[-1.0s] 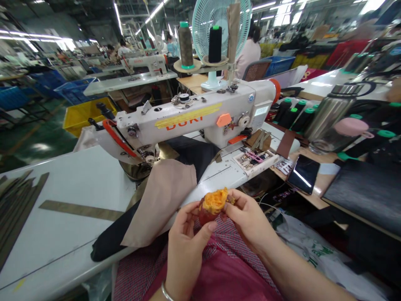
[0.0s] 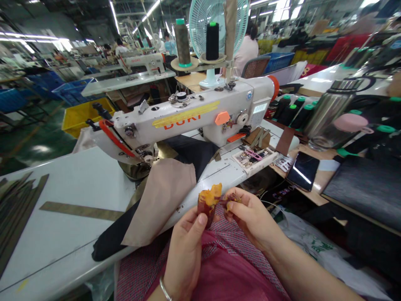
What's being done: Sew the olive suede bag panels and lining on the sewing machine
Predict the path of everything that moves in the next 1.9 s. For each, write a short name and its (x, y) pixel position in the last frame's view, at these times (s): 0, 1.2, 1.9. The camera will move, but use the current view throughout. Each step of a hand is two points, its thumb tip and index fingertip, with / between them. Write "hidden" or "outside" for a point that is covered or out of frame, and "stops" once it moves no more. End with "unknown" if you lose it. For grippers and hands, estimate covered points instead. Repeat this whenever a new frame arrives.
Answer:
left hand: (206, 212)/(210, 201) (208, 218)/(200, 202) (203, 210)/(212, 203)
right hand: (224, 205)/(226, 205) (216, 210)/(218, 204) (220, 210)/(220, 207)

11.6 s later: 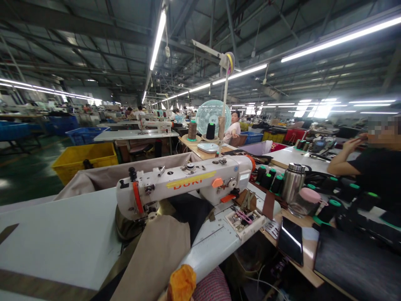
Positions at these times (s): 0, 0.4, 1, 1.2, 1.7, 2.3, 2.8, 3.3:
partly peeled sweet potato: hidden hidden (177, 280) (177, 280) (176, 283) (172, 279) (179, 284) (181, 294)
sweet potato peel scraps: hidden (205, 284) (196, 270) (196, 270) (199, 273) (196, 281) (200, 265) (204, 272)

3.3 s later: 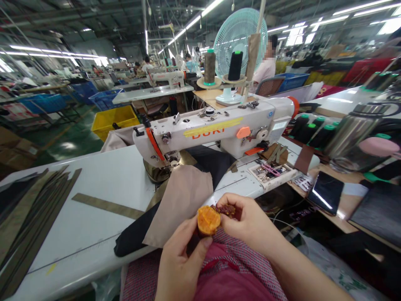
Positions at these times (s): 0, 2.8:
partly peeled sweet potato: (207, 223) (200, 214)
left hand: (208, 237)/(205, 218) (202, 227)/(194, 216)

